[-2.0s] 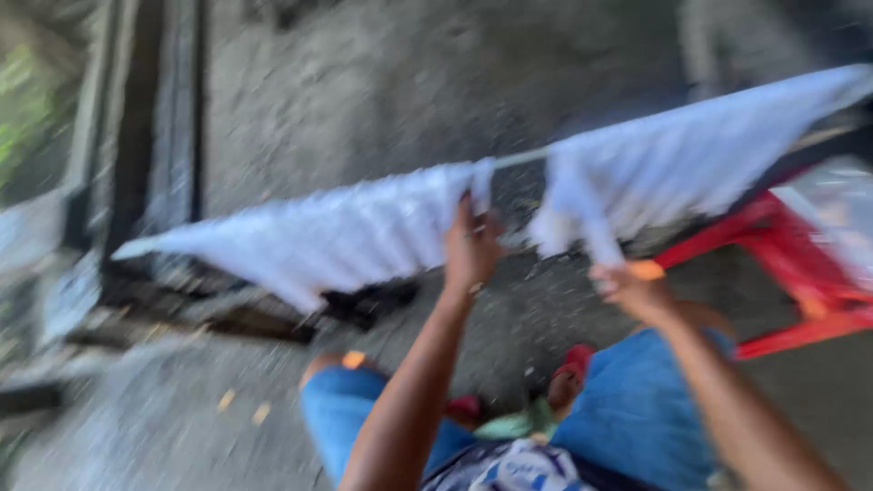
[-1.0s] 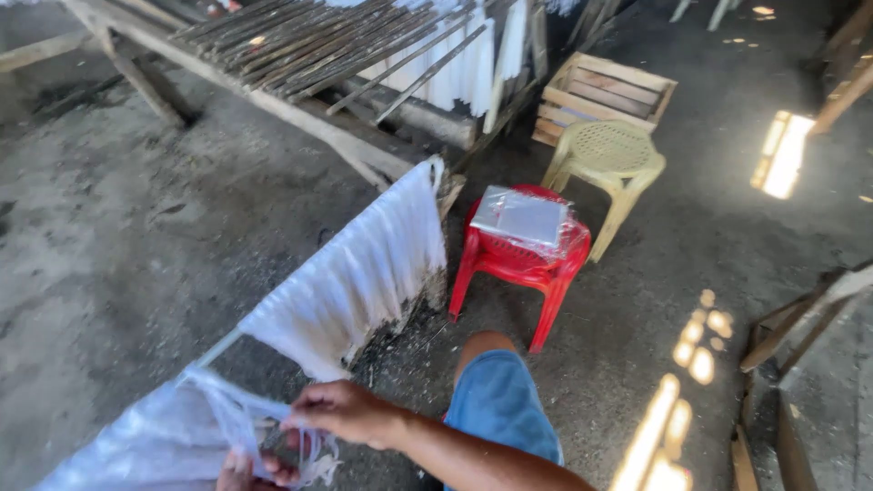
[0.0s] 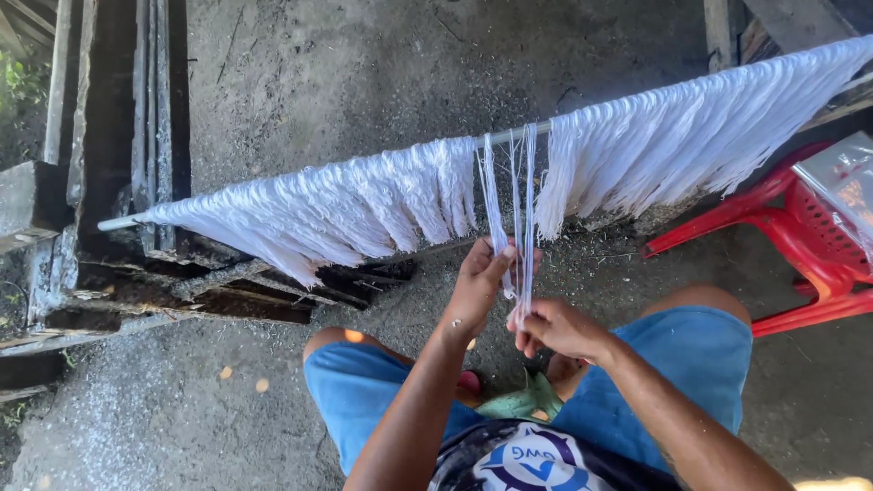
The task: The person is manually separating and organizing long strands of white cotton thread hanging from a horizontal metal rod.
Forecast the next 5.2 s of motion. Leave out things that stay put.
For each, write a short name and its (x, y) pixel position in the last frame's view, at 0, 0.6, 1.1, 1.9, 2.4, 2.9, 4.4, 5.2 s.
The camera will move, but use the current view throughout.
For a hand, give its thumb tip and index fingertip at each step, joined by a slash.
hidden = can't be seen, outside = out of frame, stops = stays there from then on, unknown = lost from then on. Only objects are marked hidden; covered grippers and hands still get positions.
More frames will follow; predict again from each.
small white thread bundle: (510, 218) (515, 203) (512, 197) (459, 180) (467, 179) (472, 195) (461, 175) (461, 175)
small white thread bundle: hidden hidden hidden hidden (517, 145) (519, 171) (525, 200) (519, 210)
left hand: (516, 246)/(520, 239) (488, 244)/(507, 248) (496, 267)/(516, 277) (451, 168)/(446, 142) (454, 162)/(456, 123) (464, 154)/(452, 124) (510, 229)/(517, 248) (504, 249)/(515, 239)
right hand: (520, 316)/(513, 328) (522, 228)/(517, 225) (543, 239)/(539, 242) (542, 236)/(531, 226) (523, 130)/(513, 125) (516, 197)/(505, 209) (547, 215)/(540, 215) (535, 280)/(524, 284)

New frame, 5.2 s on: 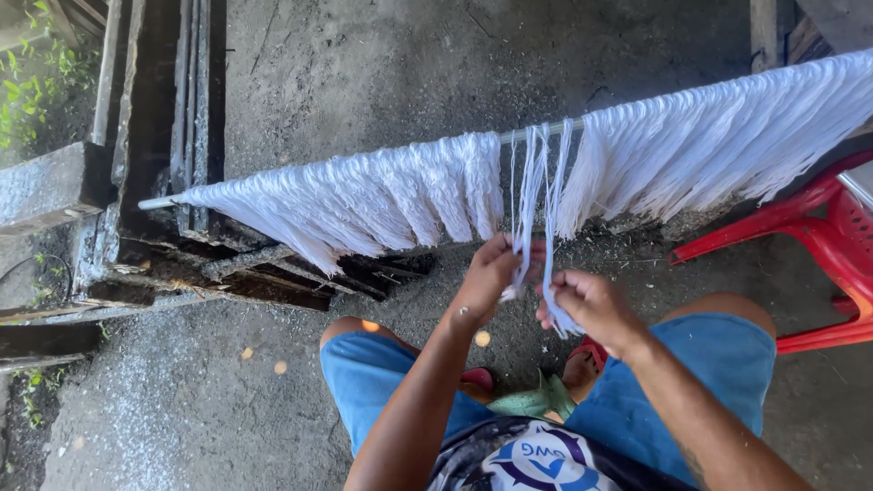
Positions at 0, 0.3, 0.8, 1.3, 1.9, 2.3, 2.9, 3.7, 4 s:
left hand: (522, 257)/(533, 247) (556, 246)/(549, 241) (534, 238)/(537, 241) (536, 241)/(537, 245) (522, 224)/(530, 230) (523, 251)/(530, 269) (543, 288)/(539, 291) (509, 258)/(514, 252) (521, 271)/(517, 268)
right hand: (552, 289)/(541, 293) (553, 330)/(558, 333) (590, 231)/(587, 229) (560, 233)/(562, 237) (604, 226)/(601, 226) (575, 227)/(583, 232) (545, 232)/(545, 238) (582, 225)/(575, 227) (532, 250)/(526, 248)

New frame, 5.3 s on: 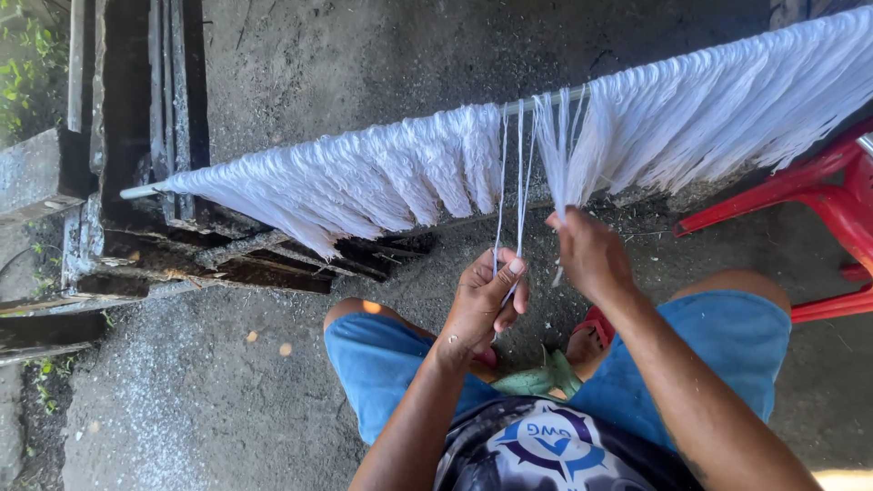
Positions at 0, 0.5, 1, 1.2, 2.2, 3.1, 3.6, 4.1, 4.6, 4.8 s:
small white thread bundle: (548, 184) (590, 186) (485, 160) (487, 147) (477, 159) (477, 159) (477, 159) hidden hidden hidden
small white thread bundle: hidden hidden hidden hidden (562, 188) (547, 179) (553, 180) (547, 173) (535, 180) (535, 177)
left hand: (519, 260)/(519, 263) (550, 305)/(541, 299) (476, 135)/(478, 102) (470, 135)/(477, 99) (534, 210)/(530, 179) (549, 208)/(546, 193) (532, 195)/(535, 183) (493, 180)/(504, 191) (518, 216)/(528, 225) (521, 214)/(528, 221)
right hand: (547, 228)/(551, 228) (604, 236)/(594, 246) (521, 170)/(516, 154) (497, 135)/(495, 124) (560, 239)/(545, 238) (561, 196)/(561, 189) (592, 202)/(589, 201) (605, 186)/(603, 196) (590, 209)/(582, 218) (612, 199)/(593, 210)

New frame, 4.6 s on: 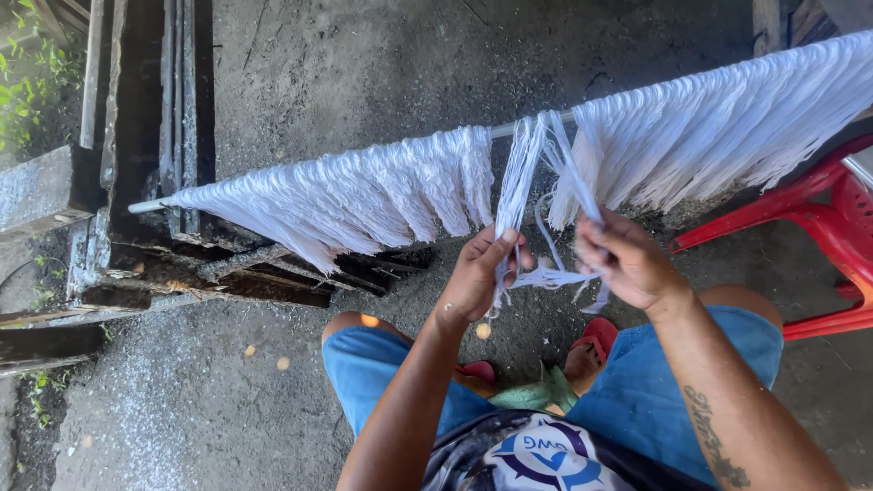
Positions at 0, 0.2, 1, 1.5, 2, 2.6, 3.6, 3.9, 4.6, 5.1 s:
small white thread bundle: (532, 198) (532, 195) (530, 198) (513, 198) (512, 198) (508, 208) (499, 214) (503, 213) (512, 201) (528, 199)
left hand: (516, 232)/(525, 241) (518, 230)/(526, 237) (567, 236)/(560, 233) (539, 232)/(535, 232) (537, 231)/(535, 232) (522, 254)/(522, 253) (484, 251)/(492, 249) (503, 254)/(501, 260) (499, 273)/(503, 281) (491, 246)/(493, 250)
right hand: (585, 227)/(577, 235) (607, 216)/(589, 228) (568, 299)/(559, 294) (615, 219)/(614, 220) (574, 225)/(572, 216) (545, 224)/(534, 222) (549, 196)/(565, 216) (507, 241)/(509, 253) (541, 226)/(542, 237) (524, 240)/(526, 233)

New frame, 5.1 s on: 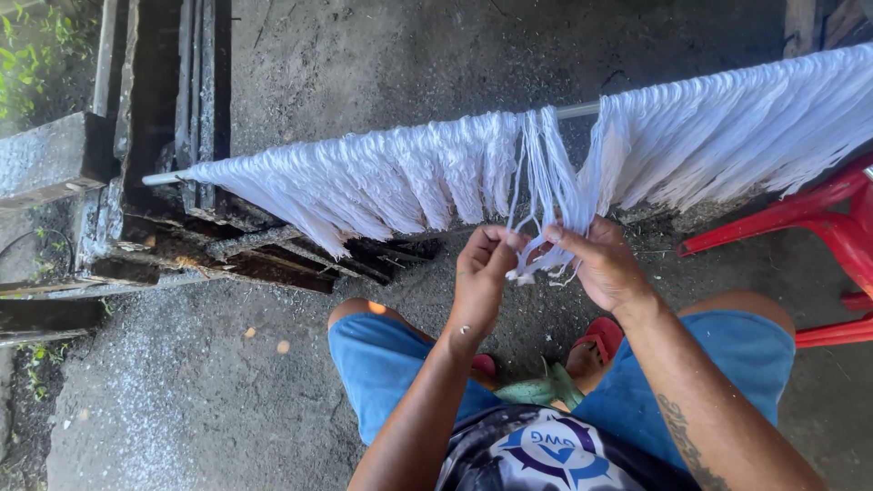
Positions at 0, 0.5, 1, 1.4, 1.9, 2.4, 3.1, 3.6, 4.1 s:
small white thread bundle: (552, 191) (572, 193) (580, 194) (585, 186) (562, 208) (553, 203) (554, 200) (538, 195) (552, 197)
left hand: (512, 236)/(514, 241) (506, 248)/(511, 244) (521, 225)/(526, 228) (513, 255)/(523, 253) (544, 255)/(550, 258) (533, 298)/(551, 317) (573, 221)/(566, 221) (542, 218)/(546, 221) (576, 230)/(576, 212)
right hand: (546, 233)/(548, 225) (567, 232)/(571, 240) (572, 238)/(575, 238) (586, 222)/(591, 229) (551, 264)/(556, 273) (545, 264)/(543, 274) (569, 305)/(566, 283) (618, 237)/(612, 260) (570, 286)/(574, 321)

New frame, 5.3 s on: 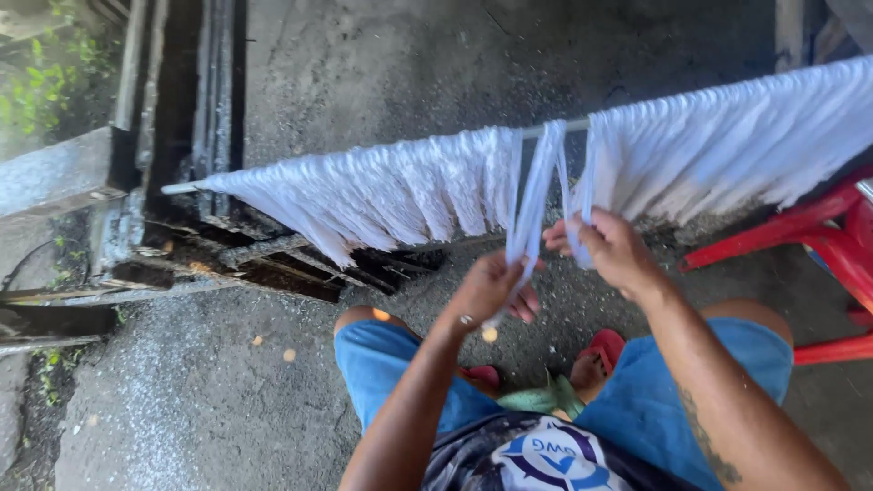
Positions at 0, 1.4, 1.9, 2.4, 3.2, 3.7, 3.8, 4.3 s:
small white thread bundle: (535, 202) (495, 179) (500, 192) (492, 172) stops
small white thread bundle: hidden (556, 147) (548, 202) (563, 220) (565, 199) (549, 204) (554, 194) (550, 207)
left hand: (527, 260)/(535, 271) (487, 163)/(495, 124) (511, 177)/(511, 139) (519, 211)/(524, 190) (525, 206)/(528, 209) (554, 237)/(547, 238) (542, 233)/(536, 235) (544, 243)/(539, 243)
right hand: (567, 219)/(560, 224) (563, 137)/(551, 121) (533, 251)/(529, 262) (571, 293)/(554, 302) (596, 214)/(593, 214) (578, 241)/(578, 243) (599, 228)/(599, 227) (557, 244)/(559, 249)

